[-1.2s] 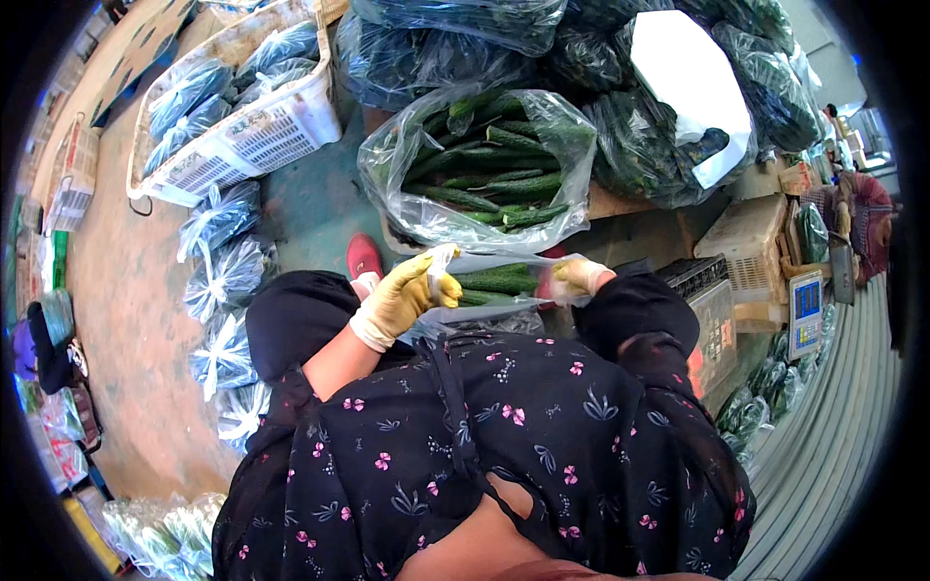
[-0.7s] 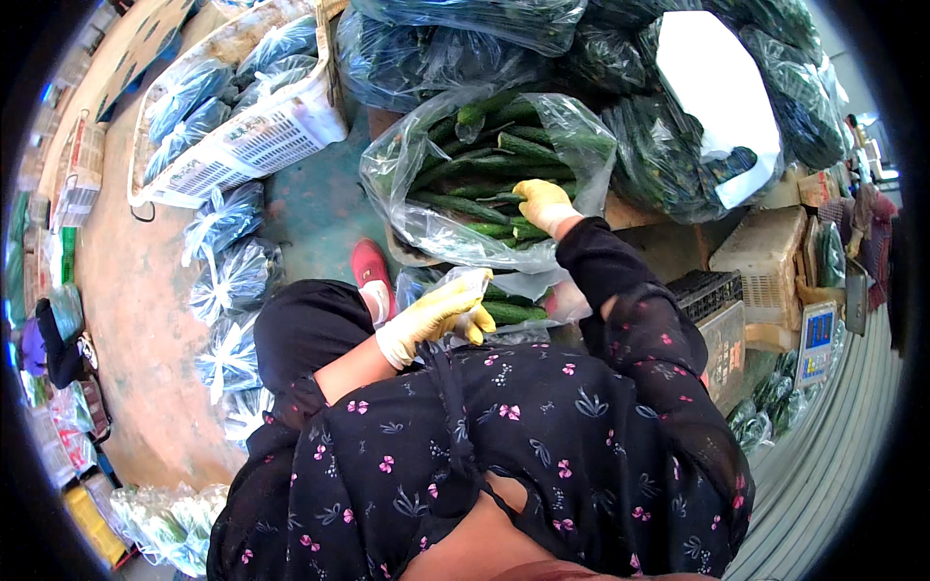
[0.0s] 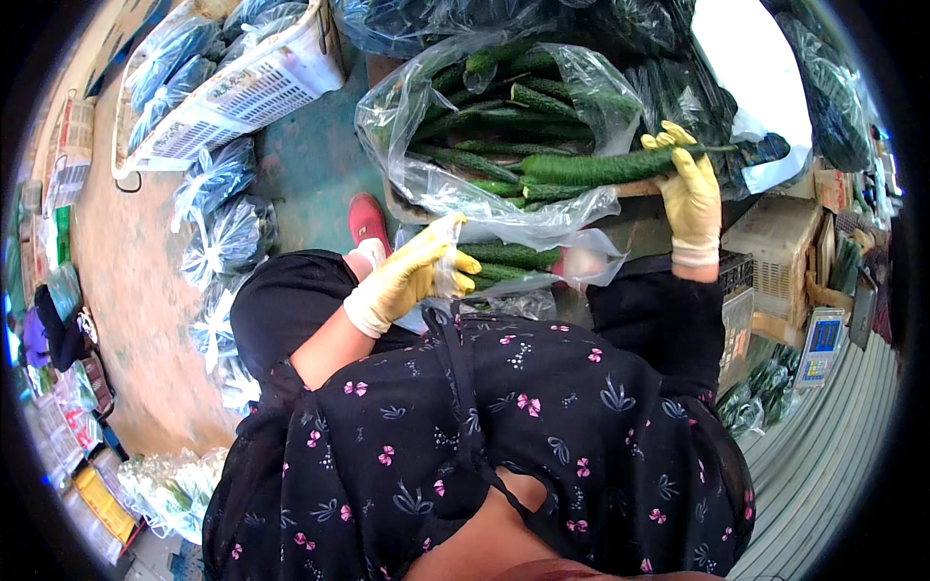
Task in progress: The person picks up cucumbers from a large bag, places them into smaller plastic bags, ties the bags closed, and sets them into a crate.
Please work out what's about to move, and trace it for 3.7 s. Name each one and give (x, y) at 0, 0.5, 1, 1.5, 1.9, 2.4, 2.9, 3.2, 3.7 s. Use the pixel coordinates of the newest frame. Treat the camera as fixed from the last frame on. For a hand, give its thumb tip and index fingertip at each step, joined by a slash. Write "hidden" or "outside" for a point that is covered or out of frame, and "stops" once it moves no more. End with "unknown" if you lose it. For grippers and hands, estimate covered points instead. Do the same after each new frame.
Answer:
small clear plastic bag of cucumbers: (520, 263) (521, 274) (502, 265) (519, 287) (513, 277) (729, 349) (778, 383) (742, 397) (741, 399)
long green cucumber: (603, 167) (513, 149) hidden hidden hidden hidden hidden hidden hidden
long green cucumber: (468, 161) (468, 161) (463, 153) (553, 175) (524, 273) (762, 463) (763, 433) stops
left hand: (440, 239)/(460, 218) (449, 244)/(471, 230) (463, 253)/(481, 234) (445, 236)/(472, 223) (436, 263)/(478, 267) unknown
right hand: (676, 150)/(665, 126) (547, 199)/(541, 183) (498, 170)/(496, 167) (520, 255)/(495, 238) (576, 246)/(573, 234) (787, 323)/(787, 310) (782, 419)/(776, 417) (742, 426)/(728, 421) (747, 417)/(748, 406)

